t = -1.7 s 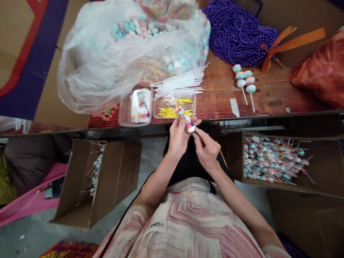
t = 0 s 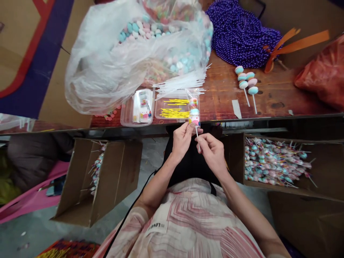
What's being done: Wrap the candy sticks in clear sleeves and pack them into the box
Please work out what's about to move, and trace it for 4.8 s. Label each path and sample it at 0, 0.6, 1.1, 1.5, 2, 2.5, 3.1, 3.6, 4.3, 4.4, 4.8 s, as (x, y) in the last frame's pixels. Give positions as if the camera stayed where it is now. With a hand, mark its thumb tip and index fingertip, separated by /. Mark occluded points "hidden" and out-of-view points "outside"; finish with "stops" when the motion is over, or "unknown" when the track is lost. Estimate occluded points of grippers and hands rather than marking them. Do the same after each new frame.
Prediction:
pastel marshmallow candy stick: (195, 115) (189, 117) (183, 116) (182, 118) (146, 122) (140, 112) (157, 108) (188, 113) (202, 120) (204, 120) (205, 121)
clear printed sleeve: (194, 112) (188, 115) (182, 115) (182, 117) (144, 120) (139, 110) (156, 107) (188, 111) (202, 119) (204, 118) (207, 120)
gold twist tie: hidden hidden hidden hidden hidden hidden (167, 119) (178, 125) (195, 136) (197, 137) (198, 136)
left hand: (195, 123)/(198, 129) (197, 136)/(193, 147) (190, 121)/(194, 124) (192, 128)/(197, 130) (156, 131)/(163, 125) (144, 122)/(151, 123) (158, 119)/(155, 122) (183, 128)/(181, 129) (198, 132)/(194, 135) (199, 131)/(195, 134) (200, 133)/(198, 132)
right hand: (196, 138)/(197, 145) (199, 136)/(199, 143) (194, 138)/(192, 144) (190, 139)/(193, 149) (161, 134)/(165, 146) (173, 107)/(173, 111) (170, 116)/(170, 115) (183, 126)/(187, 133) (195, 135)/(195, 133) (196, 134)/(196, 133) (198, 133)/(199, 135)

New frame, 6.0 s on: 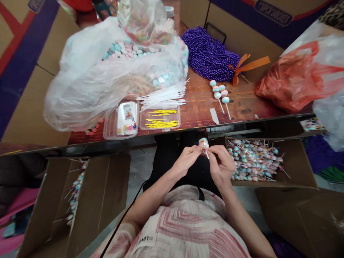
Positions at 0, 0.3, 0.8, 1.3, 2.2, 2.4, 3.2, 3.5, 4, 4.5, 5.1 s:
pastel marshmallow candy stick: (204, 145) (218, 135) hidden hidden hidden hidden hidden hidden hidden hidden hidden
clear printed sleeve: (204, 143) (218, 133) hidden hidden hidden hidden hidden hidden hidden hidden hidden
gold twist tie: (206, 150) (217, 156) hidden hidden hidden hidden hidden hidden hidden hidden hidden
clear printed sleeve: hidden hidden (126, 115) (125, 121) (166, 137) (169, 136) (169, 138) (168, 137) (176, 142) (171, 140) (155, 123)
left hand: (205, 143)/(206, 158) (222, 150)/(222, 158) (134, 122)/(136, 115) (125, 116)/(122, 118) (175, 134)/(173, 136) (173, 133)/(174, 136) (170, 136)/(168, 139) (165, 134)/(164, 136) (173, 137)/(173, 139) (167, 135)/(166, 139) (145, 116)/(145, 122)
right hand: (209, 151)/(205, 153) (218, 161)/(217, 158) (229, 145)/(229, 144) (181, 143)/(181, 142) (177, 138)/(180, 139) (181, 135)/(183, 138) (182, 134)/(189, 146) (196, 132)/(194, 141) (177, 147)/(173, 139) (178, 145)/(174, 141) (214, 106)/(215, 105)

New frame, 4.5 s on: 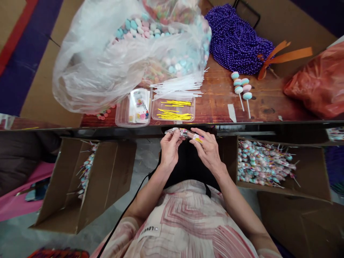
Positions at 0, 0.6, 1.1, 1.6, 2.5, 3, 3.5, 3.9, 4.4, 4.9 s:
pastel marshmallow candy stick: (238, 88) (238, 88) (234, 87) (201, 122) (192, 129) (190, 131) (190, 131) (189, 131) (186, 126) (181, 123)
clear printed sleeve: (185, 134) (171, 114) (164, 110) (168, 111) (170, 117) (166, 119) (172, 121) (177, 121) stops
left hand: (182, 129)/(180, 132) (162, 106)/(160, 112) (158, 99)/(156, 106) (158, 102)/(158, 108) (167, 111)/(168, 114) (170, 115)/(168, 117) (176, 117)/(176, 118) (181, 119)/(181, 120) (190, 125)/(190, 125) (187, 128)/(190, 127)
right hand: (191, 140)/(187, 135) (235, 103)/(236, 101) (234, 99)/(232, 101) (212, 135)/(208, 137) (204, 138)/(202, 141) (203, 142)/(200, 145) (201, 141)/(197, 143) (199, 142)/(196, 144) (193, 136)/(193, 142) (191, 146)/(190, 152)

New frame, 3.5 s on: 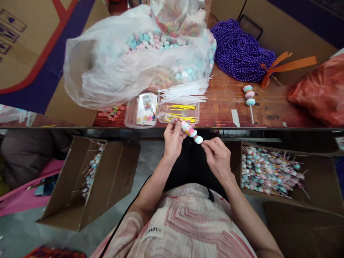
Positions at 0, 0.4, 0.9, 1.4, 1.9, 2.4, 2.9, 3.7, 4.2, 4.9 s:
pastel marshmallow candy stick: (193, 134) (193, 134) (190, 128) (185, 126) (162, 121) (141, 117) (147, 114) (166, 112) (182, 118) (192, 123)
clear printed sleeve: (177, 123) (182, 124) (186, 123) (184, 124) (163, 120) (144, 114) (149, 112) (170, 110) (184, 116) (193, 121)
gold twist tie: hidden hidden hidden hidden hidden hidden hidden (168, 125) (178, 132) (188, 137)
left hand: (181, 120)/(181, 121) (186, 122)/(186, 123) (194, 128)/(194, 128) (192, 131)/(194, 130) (173, 133)/(177, 129) (152, 126)/(153, 130) (154, 124)/(155, 129) (170, 126)/(165, 126) (177, 127)/(176, 132) (190, 135)/(188, 135)
right hand: (204, 144)/(200, 146) (203, 144)/(199, 147) (196, 138)/(197, 145) (194, 148)/(193, 154) (176, 135)/(176, 147) (180, 110)/(181, 113) (178, 112)/(178, 114) (172, 126)/(173, 130) (181, 132)/(183, 137) (190, 135)/(191, 139)

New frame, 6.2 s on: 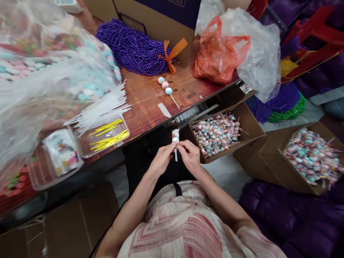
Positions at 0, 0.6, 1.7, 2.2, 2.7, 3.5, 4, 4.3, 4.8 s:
clear printed sleeve: hidden hidden (71, 157) (105, 153) (102, 156) (114, 154) (122, 155) (117, 157) (101, 152)
left hand: (176, 141)/(178, 148) (165, 141)/(170, 141) (77, 147)/(79, 148) (109, 153)/(117, 148) (111, 151)/(118, 152) (109, 149)/(113, 154) (112, 154)/(123, 152) (108, 154)/(115, 155) (89, 150)/(97, 154)
right hand: (179, 145)/(176, 148) (202, 130)/(202, 131) (116, 146)/(118, 144) (123, 147)/(131, 150) (119, 150)/(125, 148) (138, 140)/(135, 144) (128, 157)/(124, 159) (123, 162)/(117, 158) (132, 127)/(128, 124)

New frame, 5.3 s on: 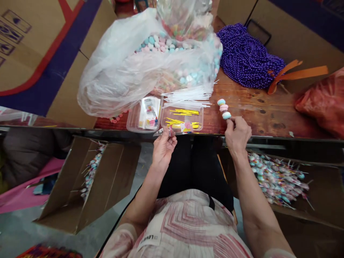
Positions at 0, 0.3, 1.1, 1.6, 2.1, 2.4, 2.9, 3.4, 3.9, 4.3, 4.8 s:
pastel marshmallow candy stick: (226, 113) (213, 130) (208, 144) (207, 147) (206, 148) (205, 150) (202, 153) (201, 153) (202, 150) (197, 153) (197, 151)
clear printed sleeve: (175, 128) (176, 128) (177, 134) (178, 135) (177, 136) (178, 137) (174, 139) (176, 140) (176, 138) (173, 138) (173, 138)
left hand: (169, 124)/(169, 130) (169, 124)/(170, 130) (165, 125)/(170, 133) (165, 129)/(170, 135) (165, 130)/(171, 135) (165, 128)/(171, 135) (163, 129)/(169, 136) (168, 128)/(174, 136) (164, 127)/(169, 134) (161, 129)/(167, 135) (176, 136)/(172, 134)
right hand: (228, 121)/(226, 122) (224, 143)/(220, 144) (222, 152)/(219, 155) (220, 156)/(217, 157) (219, 157)/(216, 158) (218, 159)/(215, 160) (216, 161)/(213, 163) (216, 158)/(213, 160) (216, 156)/(213, 160) (209, 158)/(207, 162) (209, 158)/(208, 162)

